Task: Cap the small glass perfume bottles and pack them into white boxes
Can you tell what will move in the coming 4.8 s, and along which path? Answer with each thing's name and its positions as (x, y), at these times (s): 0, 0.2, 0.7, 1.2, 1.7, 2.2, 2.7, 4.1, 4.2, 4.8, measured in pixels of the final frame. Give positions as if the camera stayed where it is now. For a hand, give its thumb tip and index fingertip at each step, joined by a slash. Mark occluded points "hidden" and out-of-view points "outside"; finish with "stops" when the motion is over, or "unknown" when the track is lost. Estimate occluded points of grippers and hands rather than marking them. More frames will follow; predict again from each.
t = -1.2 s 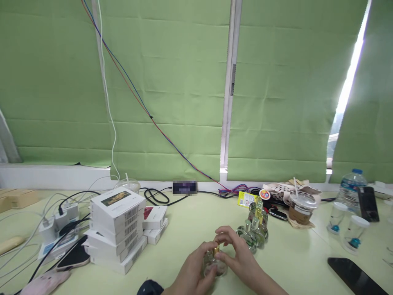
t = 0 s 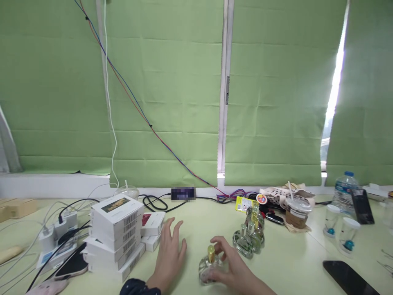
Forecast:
pinkish glass perfume bottle with gold cap: (209, 266) (210, 266) (211, 266) (212, 262) (217, 254) (208, 253) stops
white box with pink flower picture: (152, 223) (152, 223) (153, 220) (154, 220) (167, 225) (185, 245) (187, 255) (182, 283) (183, 283) (182, 279)
left hand: (180, 238)/(182, 224) (169, 233)/(173, 216) (153, 233)/(157, 218) (156, 230)/(160, 222) (177, 233)/(180, 224) (183, 281)/(196, 272) outside/(189, 270) (176, 294)/(185, 290) outside (178, 291)/(183, 293)
right hand: (211, 278)/(210, 244) (213, 286)/(209, 248) (218, 285)/(209, 258) (218, 278)/(212, 259) (223, 265)/(219, 250) (215, 272)/(215, 243) outside/(205, 261) outside outside (233, 255)/(223, 238)

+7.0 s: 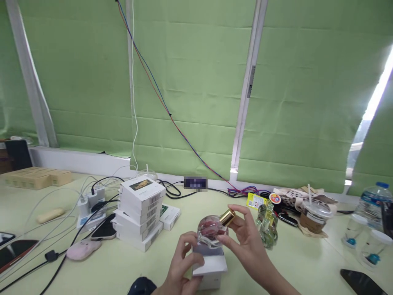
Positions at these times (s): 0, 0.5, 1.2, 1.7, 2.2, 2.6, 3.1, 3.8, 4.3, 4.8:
pinkish glass perfume bottle with gold cap: (213, 229) (213, 239) (211, 246) (210, 248) (210, 249) (210, 248) (210, 250) (210, 252) hidden hidden
left hand: (201, 267)/(204, 268) (202, 262)/(200, 249) (217, 270)/(217, 247) (218, 269)/(218, 253) (214, 274)/(215, 261) (213, 275)/(216, 261) (216, 275)/(214, 255) (215, 274)/(211, 255) (210, 270)/(193, 242) (209, 267)/(201, 251)
right hand: (222, 235)/(231, 210) (219, 246)/(217, 220) (218, 259)/(211, 234) (217, 257)/(209, 240) (215, 247)/(207, 246) (212, 246)/(207, 247) (211, 269)/(210, 259) (218, 266)/(218, 247) (216, 271)/(210, 262) (216, 268)/(209, 258)

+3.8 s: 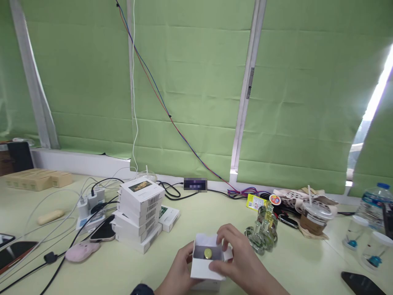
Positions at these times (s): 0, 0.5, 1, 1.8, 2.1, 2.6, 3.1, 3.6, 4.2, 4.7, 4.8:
left hand: (213, 277)/(210, 257) (208, 272)/(191, 244) (208, 269)/(199, 253) (205, 261)/(206, 245) (206, 261)/(207, 250) (207, 262)/(207, 250) (209, 258)/(206, 249) (209, 258)/(204, 250) (208, 261)/(202, 251) (206, 260)/(195, 242) (206, 260)/(197, 244)
right hand: (216, 268)/(216, 249) (215, 273)/(209, 264) (214, 270)/(208, 260) (215, 257)/(211, 243) (214, 242)/(211, 245) (213, 239)/(209, 243) (214, 240)/(215, 243) stops

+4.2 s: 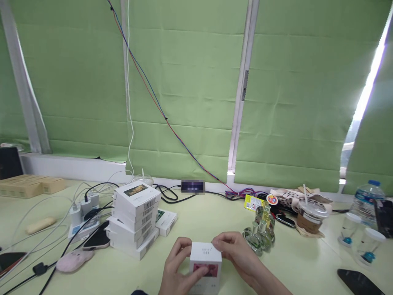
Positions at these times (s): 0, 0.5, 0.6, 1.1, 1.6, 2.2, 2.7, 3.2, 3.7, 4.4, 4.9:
white box with pink flower picture: (206, 269) (206, 269) (206, 270) (205, 269) (205, 269) (205, 270) (205, 269) (205, 267) (212, 236) (218, 197) (219, 188)
left hand: (205, 266)/(200, 255) (204, 264)/(193, 246) (204, 264)/(195, 248) (205, 263)/(194, 244) (204, 263)/(196, 237) (206, 266)/(203, 249) (206, 280)/(203, 249) (205, 280)/(202, 246) (214, 244)/(210, 221) (219, 202)/(216, 188) (220, 193)/(217, 181)
right hand: (213, 243)/(214, 246) (213, 244)/(214, 249) (212, 245)/(213, 249) (211, 244)/(214, 249) (212, 244)/(212, 248) (212, 246)/(215, 250) (214, 246)/(216, 249) (216, 245)/(217, 247) (255, 206)/(256, 211) (270, 218)/(265, 215) (273, 219)/(262, 213)

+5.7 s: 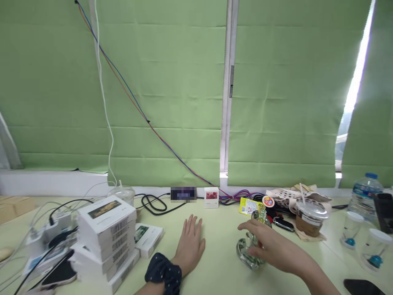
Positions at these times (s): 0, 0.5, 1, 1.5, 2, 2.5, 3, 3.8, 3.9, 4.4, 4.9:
white box with green and white flower picture: (146, 238) (148, 238) (190, 253) (204, 271) (199, 270) (194, 267) (194, 271) (192, 269) stops
left hand: (202, 238)/(201, 220) (175, 256)/(170, 236) (194, 286)/(206, 276) (195, 275)/(195, 249) (194, 281)/(197, 249) (192, 282)/(179, 234) (181, 274)/(185, 264) (183, 269)/(184, 257) (184, 269)/(183, 255) (171, 264)/(185, 242) (187, 268)/(190, 244)
right hand: (255, 251)/(240, 233) (265, 241)/(247, 228) (261, 245)/(247, 229) (238, 259)/(242, 269) (211, 264)/(215, 256) (206, 264)/(210, 239) (207, 269)/(212, 250) (214, 247)/(208, 258) (211, 251)/(208, 257) (206, 266)/(203, 249) (211, 257)/(206, 241)

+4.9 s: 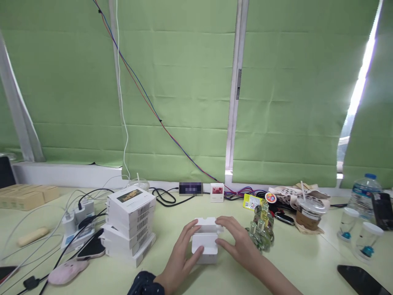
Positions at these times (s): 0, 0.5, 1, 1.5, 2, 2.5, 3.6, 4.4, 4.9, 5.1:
white box with green and white flower picture: (205, 243) (206, 243) (206, 243) (206, 243) (215, 252) (214, 257) (213, 259) stops
greenish glass perfume bottle with silver cap: (253, 238) (251, 239) (247, 241) (244, 235) (226, 218) (217, 231) (212, 245) (213, 246) (213, 246) hidden
left hand: (199, 246)/(201, 227) (199, 244)/(197, 236) (200, 244)/(198, 235) (200, 244)/(199, 236) (207, 259)/(209, 248) (212, 276)/(208, 247) (214, 262)/(212, 251) (214, 263)/(213, 253) (214, 263)/(202, 243) (212, 260)/(197, 244)
right hand: (220, 237)/(216, 224) (257, 232)/(251, 224) (255, 242)/(244, 227) (249, 232)/(242, 219) (235, 217)/(236, 200) (223, 232)/(219, 216) (219, 249)/(216, 243) (218, 248)/(212, 254) (225, 251)/(215, 244) (224, 253)/(215, 247)

